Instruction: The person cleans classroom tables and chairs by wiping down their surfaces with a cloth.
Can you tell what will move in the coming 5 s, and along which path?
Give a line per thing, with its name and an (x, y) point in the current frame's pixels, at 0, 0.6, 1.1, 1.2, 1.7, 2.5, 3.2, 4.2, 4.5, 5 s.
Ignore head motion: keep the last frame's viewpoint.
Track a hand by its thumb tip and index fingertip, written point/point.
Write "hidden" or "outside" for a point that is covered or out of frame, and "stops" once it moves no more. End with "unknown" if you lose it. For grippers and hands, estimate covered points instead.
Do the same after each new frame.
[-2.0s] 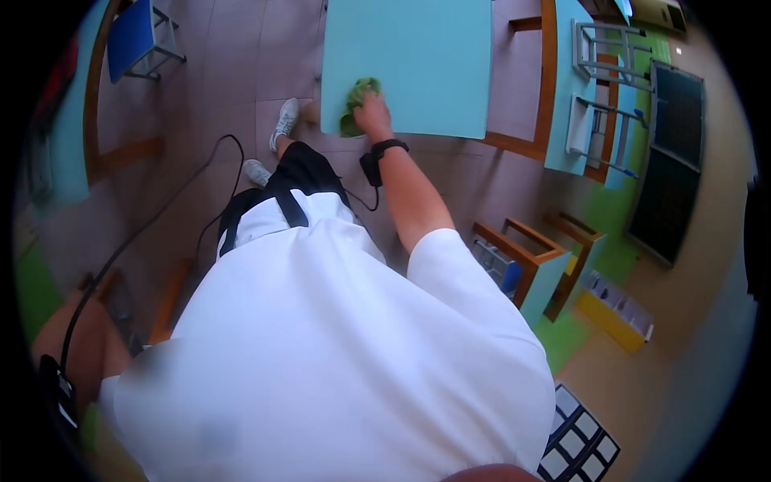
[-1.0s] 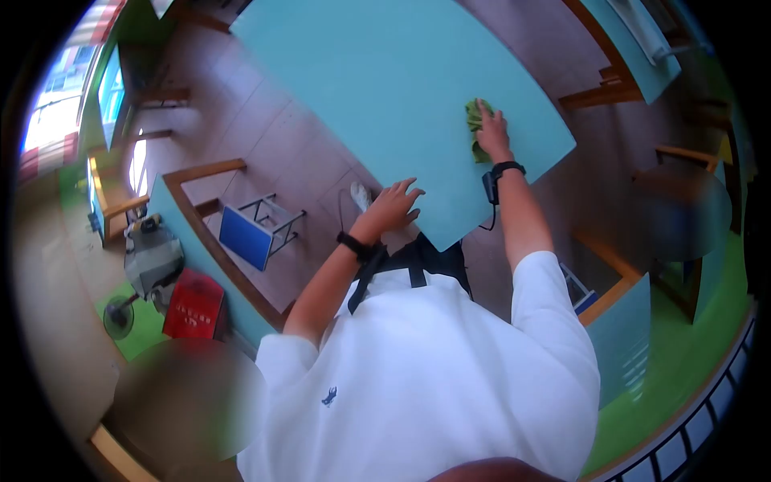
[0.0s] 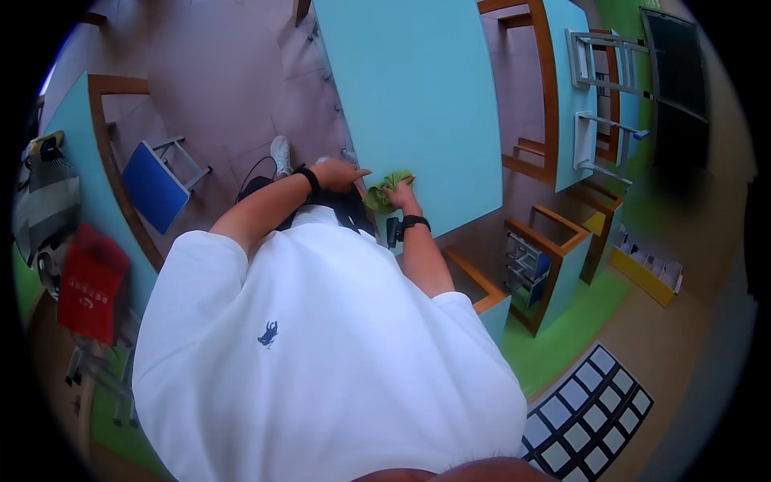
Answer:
green cleaning cloth: (388, 190) (401, 178) (405, 155) (405, 149) (398, 40) outside outside (359, 79) (366, 63) (347, 50)
left hand: (345, 188)/(371, 173) (360, 122)/(376, 121) (395, 147)/(420, 158) (391, 140)/(415, 152) (370, 30)/(400, 25) (383, 6)/(410, 1) outside (383, 80)/(374, 76) (368, 54)/(371, 53) (358, 34)/(354, 33)
right hand: (383, 191)/(412, 177) (402, 183)/(420, 169) (394, 162)/(408, 165) (395, 157)/(407, 160) (390, 48)/(406, 48) (372, 89)/(397, 99) (389, 96)/(393, 98) (377, 80)/(378, 77) (370, 77)/(368, 79) (365, 39)/(371, 33)

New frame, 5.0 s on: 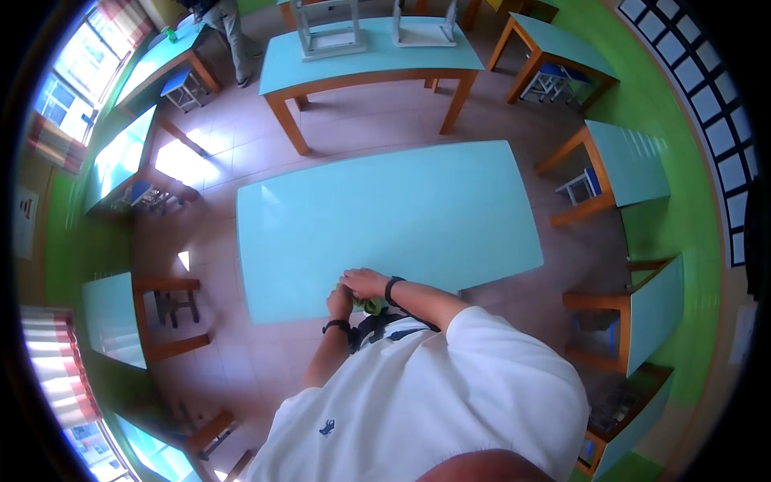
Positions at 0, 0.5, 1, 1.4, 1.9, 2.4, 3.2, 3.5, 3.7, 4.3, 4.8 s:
green cleaning cloth: (366, 302) (433, 271) (481, 263) (446, 276) (486, 274) (452, 282) (541, 260) (520, 261) (533, 254) (604, 233) (622, 203)
left hand: (349, 290)/(347, 291) (452, 252)/(446, 253) (469, 258)/(474, 248) (447, 281)/(454, 265) (477, 281)/(483, 274) (448, 285)/(445, 274) (541, 267)/(533, 256) (515, 270)/(509, 261) (537, 266)/(529, 261) (581, 243)/(580, 237) (615, 204)/(608, 206)
right hand: (359, 293)/(353, 286) (471, 285)/(457, 272) (494, 262)/(489, 254) (458, 289)/(457, 280) (492, 285)/(493, 274) (455, 284)/(452, 272) (547, 268)/(548, 257) (527, 277)/(526, 266) (545, 262)/(544, 261) (611, 226)/(611, 224) (633, 205)/(635, 199)

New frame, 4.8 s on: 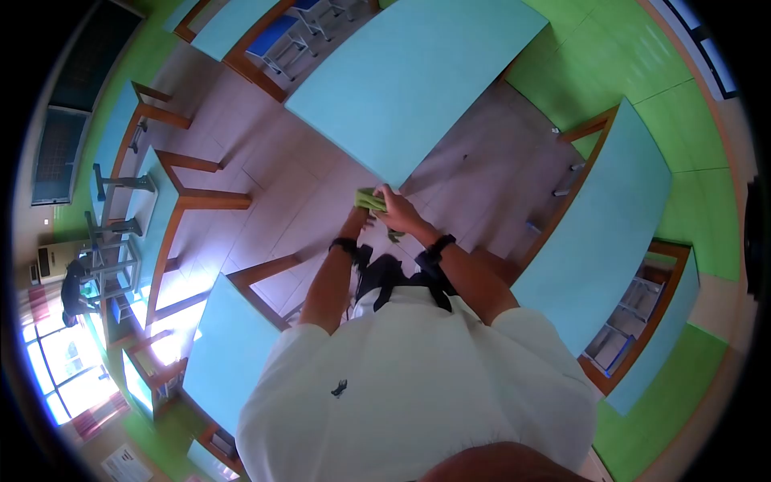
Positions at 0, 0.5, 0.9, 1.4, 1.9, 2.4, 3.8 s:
green cleaning cloth: (375, 205) (408, 145) (381, 162) (374, 157) (409, 85) (423, 73) (470, 38)
left hand: (376, 203)/(375, 207) (422, 168)/(409, 146) (386, 182)/(370, 168) (393, 184)/(373, 161) (421, 118)/(411, 104) (415, 94)/(394, 77) (478, 55)/(452, 34)
right hand: (377, 214)/(379, 194) (439, 134)/(446, 122) (404, 161)/(386, 152) (394, 147)/(372, 133) (442, 53)/(431, 52) (447, 47)/(439, 46) (490, 24)/(489, 15)

